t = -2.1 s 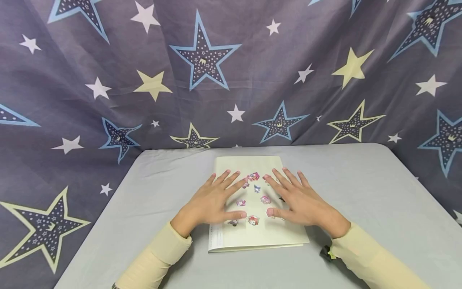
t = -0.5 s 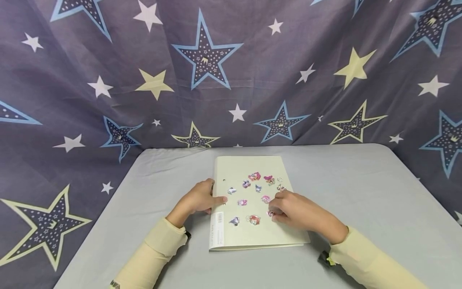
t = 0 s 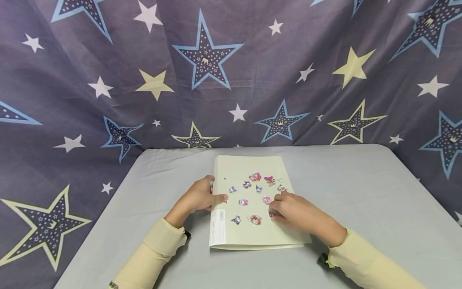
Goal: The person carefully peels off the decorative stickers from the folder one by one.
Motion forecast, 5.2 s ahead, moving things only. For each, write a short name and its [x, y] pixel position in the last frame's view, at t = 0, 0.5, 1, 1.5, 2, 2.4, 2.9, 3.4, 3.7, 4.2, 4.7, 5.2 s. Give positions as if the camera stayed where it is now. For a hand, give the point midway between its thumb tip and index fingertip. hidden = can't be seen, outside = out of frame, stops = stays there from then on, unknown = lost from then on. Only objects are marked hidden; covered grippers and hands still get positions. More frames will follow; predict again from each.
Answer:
small pink sticker: [272, 214] [272, 212] [273, 212] [274, 211] [274, 212] [275, 212] [284, 201] [300, 196] [304, 196] [304, 196] hidden hidden
right hand: [267, 215] [267, 213] [268, 213] [269, 210] [268, 211] [270, 210] [281, 200] [297, 193] [300, 193] [301, 197] [291, 196] [281, 200]

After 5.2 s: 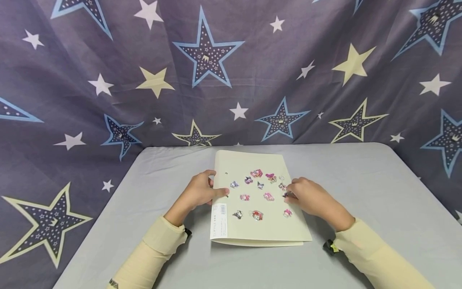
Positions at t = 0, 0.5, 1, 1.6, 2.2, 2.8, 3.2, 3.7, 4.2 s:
black and white character sticker: [286, 196] [286, 195] [285, 195] [285, 194] [286, 193] [288, 190] [290, 190] [296, 188] [305, 192]
right hand: [281, 199] [281, 197] [281, 197] [281, 195] [282, 192] [285, 192] [286, 190] [293, 187] [305, 188]

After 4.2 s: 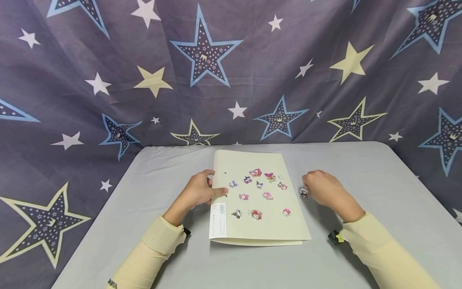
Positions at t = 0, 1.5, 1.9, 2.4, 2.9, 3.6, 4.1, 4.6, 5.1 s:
pink and white character sticker: [287, 212] [287, 212] [287, 211] [287, 212] [285, 213] [286, 212] [286, 212] [288, 210] [293, 204]
right hand: [303, 187] [283, 206] [281, 209] [281, 209] [280, 209] [282, 210] [284, 210] [286, 207] [291, 200]

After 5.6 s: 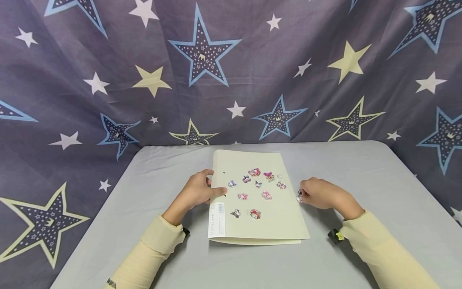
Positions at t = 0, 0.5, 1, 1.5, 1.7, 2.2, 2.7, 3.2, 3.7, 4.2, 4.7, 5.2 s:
right hand: [297, 196] [299, 195] [299, 193] [297, 189] [296, 187] [287, 183] [279, 176] [274, 176] [273, 174] [273, 176] [276, 175] [275, 171]

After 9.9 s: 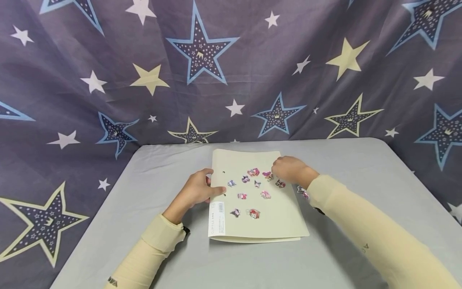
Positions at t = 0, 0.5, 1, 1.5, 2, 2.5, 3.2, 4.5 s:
pale white sticker: hidden hidden hidden hidden [278, 174] [278, 173] [280, 169] [293, 174]
right hand: [274, 174] [274, 177] [274, 177] [274, 176] [275, 174] [277, 172] [280, 169] [292, 175]

